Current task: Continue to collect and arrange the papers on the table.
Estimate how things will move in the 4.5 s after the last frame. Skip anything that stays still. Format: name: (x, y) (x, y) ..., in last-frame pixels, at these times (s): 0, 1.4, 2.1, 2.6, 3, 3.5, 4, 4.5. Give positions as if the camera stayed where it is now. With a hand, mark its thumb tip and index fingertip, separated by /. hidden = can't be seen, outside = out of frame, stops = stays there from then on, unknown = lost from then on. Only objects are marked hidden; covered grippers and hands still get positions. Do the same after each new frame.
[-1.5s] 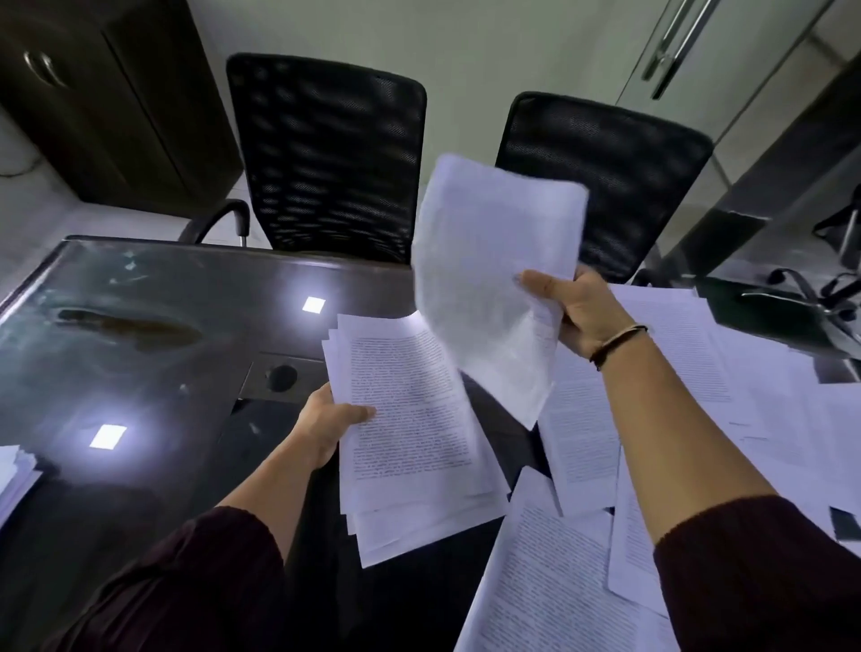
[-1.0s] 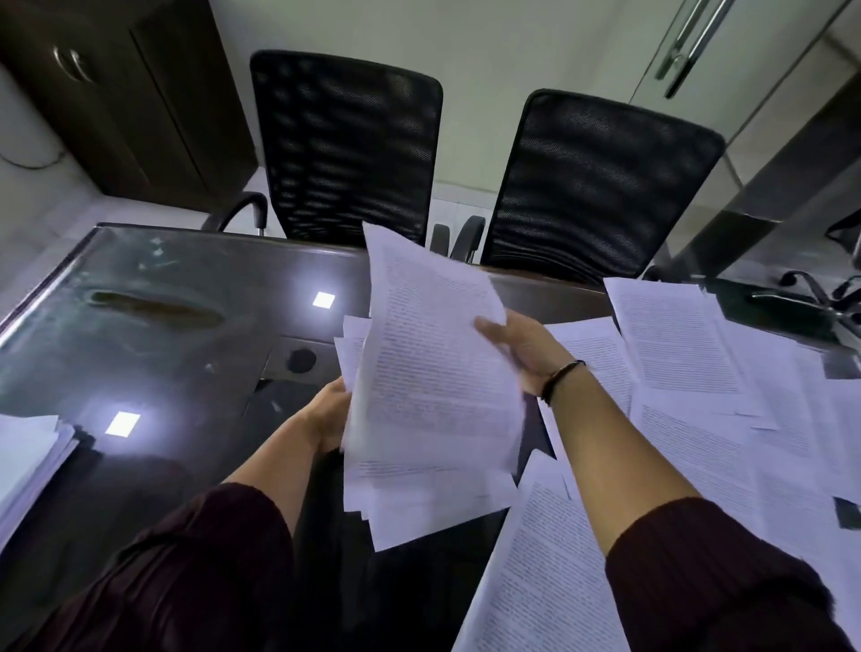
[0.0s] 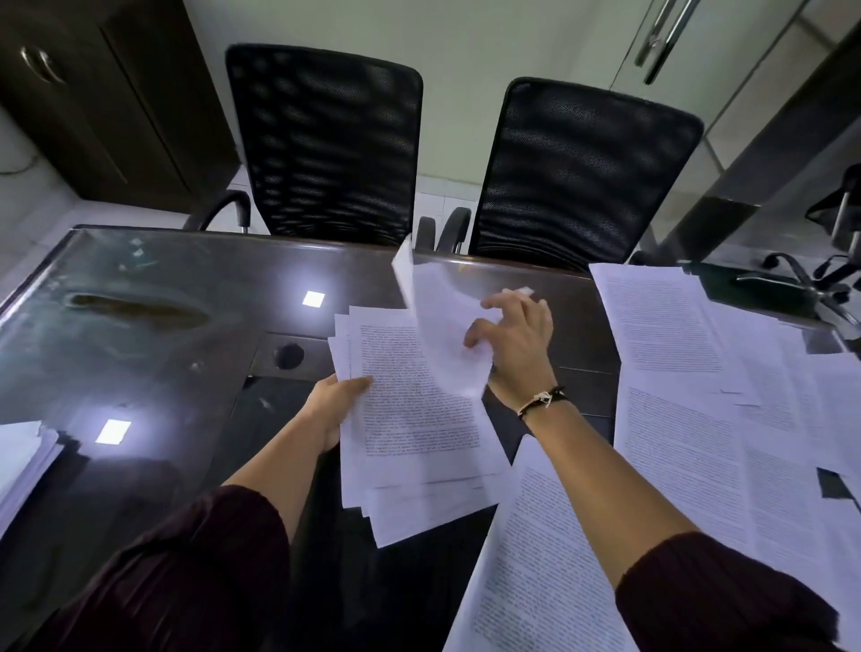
bundle of printed papers: (414, 423) (392, 491) (397, 494) (398, 516) (396, 445) (212, 370) (156, 396) (187, 420)
printed sheet: (455, 320) (397, 550) hidden hidden hidden hidden hidden hidden
printed sheet: (538, 565) (559, 616) (544, 386) (399, 490) (385, 474) hidden hidden hidden
left hand: (374, 383)/(371, 381) (348, 477)/(344, 455) (348, 486)/(343, 466) (367, 454)/(355, 455) (358, 454)/(353, 420) (160, 399)/(163, 362) outside outside
right hand: (492, 354)/(472, 343) (556, 484)/(569, 471) (650, 376)/(656, 381) (459, 515)/(471, 514) (477, 449)/(538, 402) (400, 476)/(421, 427) (275, 508)/(291, 444) (287, 510)/(306, 449)

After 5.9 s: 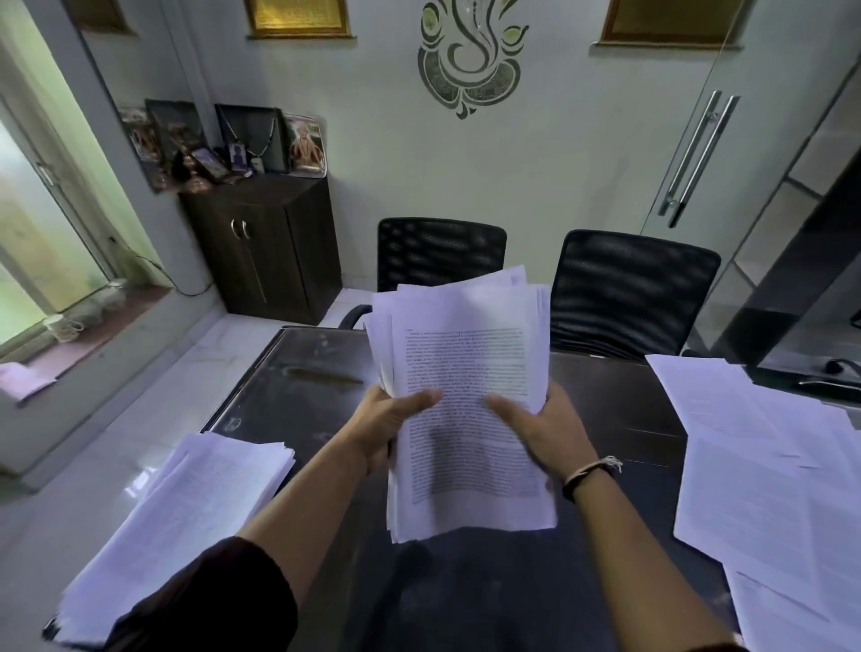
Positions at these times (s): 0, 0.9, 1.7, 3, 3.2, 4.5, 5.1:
bundle of printed papers: (465, 406) (218, 505) hidden hidden hidden hidden hidden
thick stack of printed papers: (175, 518) (175, 518) (36, 486) (620, 587) (644, 576) (748, 577) (748, 577)
loose bunch of printed papers: (760, 518) (760, 518) (760, 518) (760, 518) (760, 518) (858, 586) outside
left hand: (439, 400)/(440, 384) (167, 465)/(176, 454) (176, 512)/(150, 503) (535, 569)/(524, 531) (551, 551)/(543, 525) (757, 590)/(759, 539) (818, 576)/(740, 544)
right hand: (487, 397)/(495, 377) (269, 473)/(286, 470) (210, 521)/(244, 520) (631, 571)/(641, 550) (653, 577)/(662, 560) outside outside

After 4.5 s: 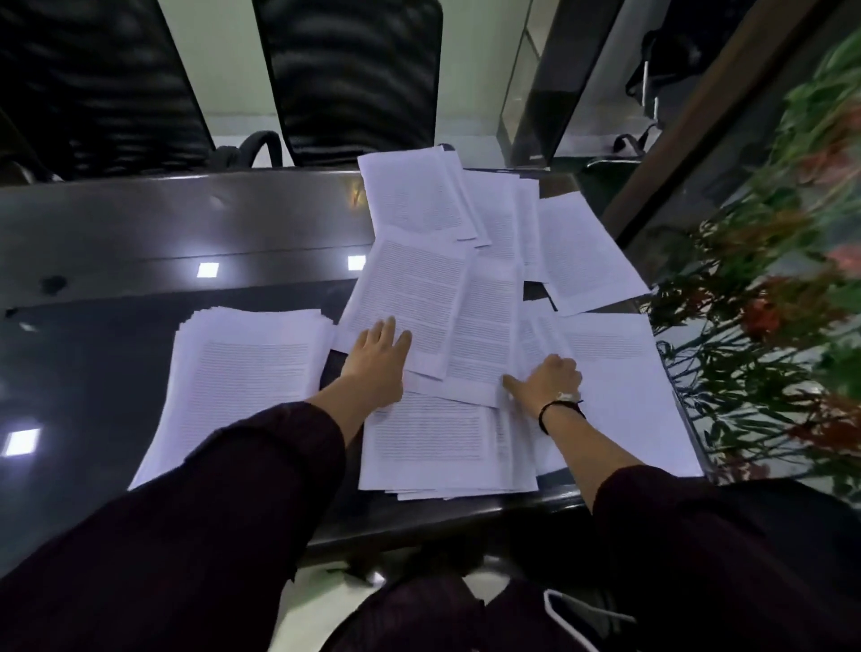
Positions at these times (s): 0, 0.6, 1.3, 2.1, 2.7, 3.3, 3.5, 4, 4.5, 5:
loose bunch of printed papers: (437, 350) (461, 345) (461, 338) (486, 202) (544, 193) (513, 281) (496, 339) (472, 386) (472, 386) (440, 397)
printed sheet: hidden hidden hidden (572, 133) (577, 79) (555, 202) (524, 260) (575, 327) (514, 260) (440, 368)
left hand: (389, 374)/(402, 328) (428, 348)/(382, 337) (423, 355)/(402, 362) (433, 250)/(413, 230) (452, 192)/(423, 165) (427, 297)/(422, 273) (423, 352)/(420, 329) (403, 351)/(347, 337) (445, 260)/(445, 245) (389, 385)/(353, 391)
right hand: (500, 378)/(547, 370) (525, 351)/(565, 357) (483, 357)/(494, 348) (516, 262)/(520, 245) (530, 283)/(511, 264) (535, 276)/(539, 264) (536, 291)/(535, 299) (594, 277)/(594, 273) (578, 121)/(593, 116) (461, 360)/(482, 337)

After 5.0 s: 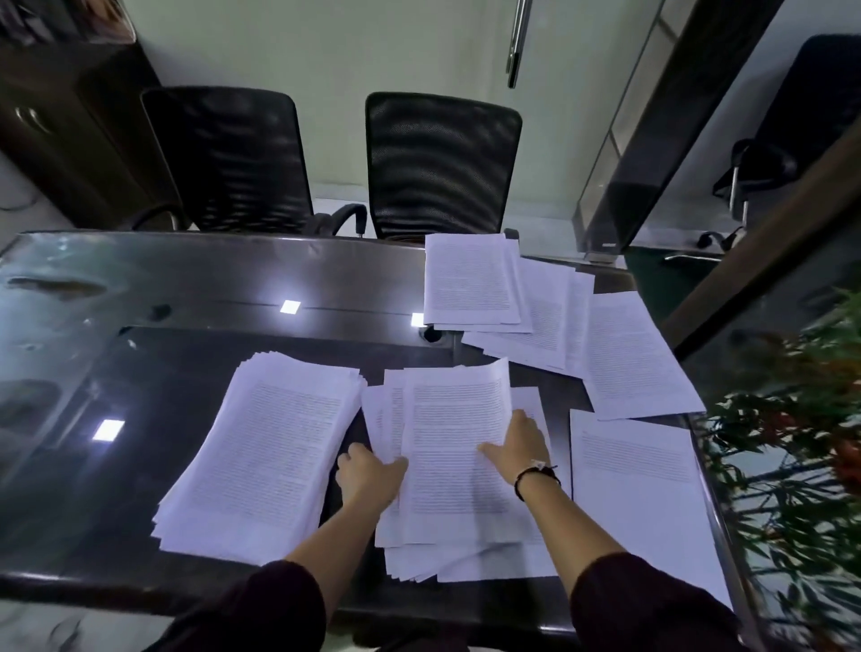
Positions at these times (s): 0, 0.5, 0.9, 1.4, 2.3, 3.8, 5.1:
loose bunch of printed papers: (444, 484) (445, 427) (492, 327) (447, 346) (412, 368) (434, 436) hidden
printed sheet: (457, 450) (447, 411) hidden hidden hidden hidden hidden
printed sheet: (509, 558) (509, 558) (509, 558) (509, 558) (567, 435) (437, 429) hidden
left hand: (403, 457)/(370, 455) (417, 432)/(414, 411) (450, 361)/(447, 334) (422, 362)/(412, 338) (401, 348)/(405, 331) (399, 417)/(398, 382) (433, 428)/(434, 426)
right hand: (479, 447)/(506, 427) (480, 421)/(489, 402) (506, 405)/(495, 382) (535, 394)/(519, 397) (544, 336)/(515, 347) (472, 400)/(476, 375) (543, 461)/(567, 466)

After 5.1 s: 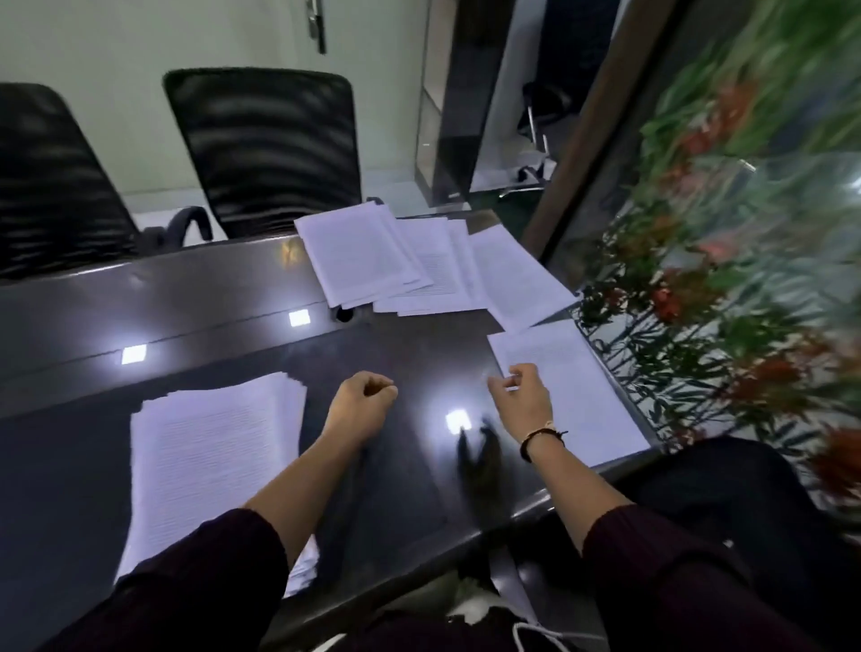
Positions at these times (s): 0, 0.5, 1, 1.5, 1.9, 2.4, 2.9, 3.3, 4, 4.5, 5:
sheet with one short paragraph: (568, 393) (576, 394) (618, 368) (467, 312) (462, 321) (462, 321) (459, 379) (478, 364) (449, 323) stops
printed sheet: (519, 277) (519, 277) (519, 277) (521, 272) (540, 242) (503, 256) (456, 322) (480, 312) (473, 278) stops
left hand: (392, 391)/(392, 389) (551, 395)/(537, 402) (595, 359)/(592, 356) (445, 320)/(441, 318) (442, 303)/(396, 279) (468, 239)/(457, 249) (427, 313)/(387, 328) (449, 292)/(439, 298) (374, 276)/(377, 274) (396, 288)/(393, 276) (396, 284)/(394, 280)
right hand: (491, 379)/(509, 375) (583, 388)/(623, 370) (632, 363)/(623, 365) (546, 292)/(576, 286) (576, 232)/(574, 230) (547, 207)/(589, 185) (474, 296)/(501, 290) (498, 309)/(500, 306) (493, 275)/(494, 275) stops

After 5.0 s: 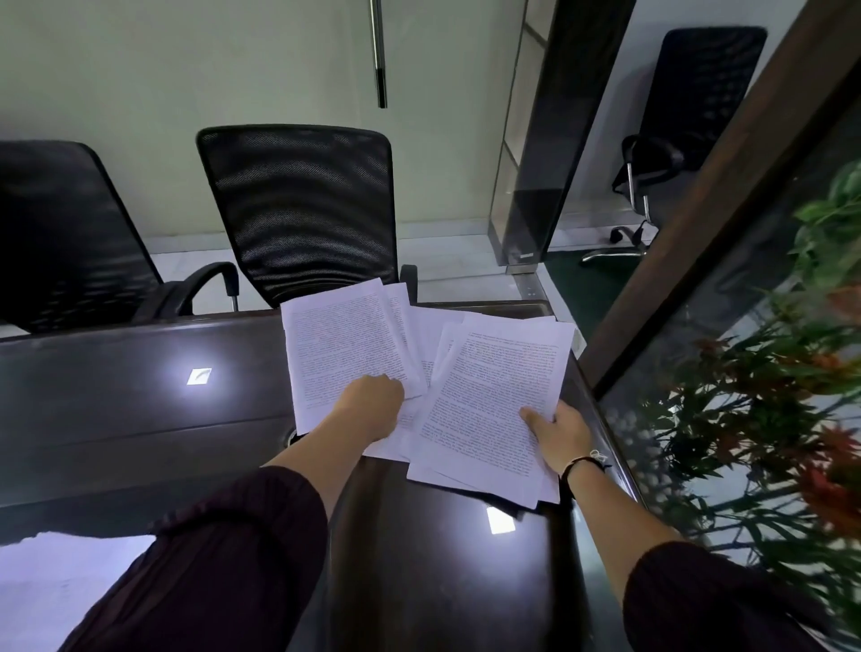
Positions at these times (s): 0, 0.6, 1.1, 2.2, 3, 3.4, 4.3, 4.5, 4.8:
small pile of printed papers: (350, 352) (350, 350) (351, 348) (450, 517) (500, 413) (493, 411) (482, 428) (474, 394) (464, 391)
half-printed sheet: (428, 352) (428, 352) (428, 352) (428, 352) (414, 367) (419, 337) (500, 404) (476, 389) (463, 383)
left hand: (382, 404)/(383, 395) (381, 402)/(383, 395) (381, 396)/(384, 392) (369, 373)/(342, 383) (393, 391)/(380, 394) (392, 342)/(388, 335) (444, 370)/(405, 385) (460, 382)/(431, 383) (443, 390)/(428, 386)
right hand: (524, 410)/(527, 406) (525, 409)/(527, 403) (526, 409)/(530, 404) (475, 400)/(480, 402) (523, 420)/(564, 403) (515, 377)/(572, 319) (514, 419)/(571, 418) (486, 400)/(527, 388) (496, 403)/(520, 374)

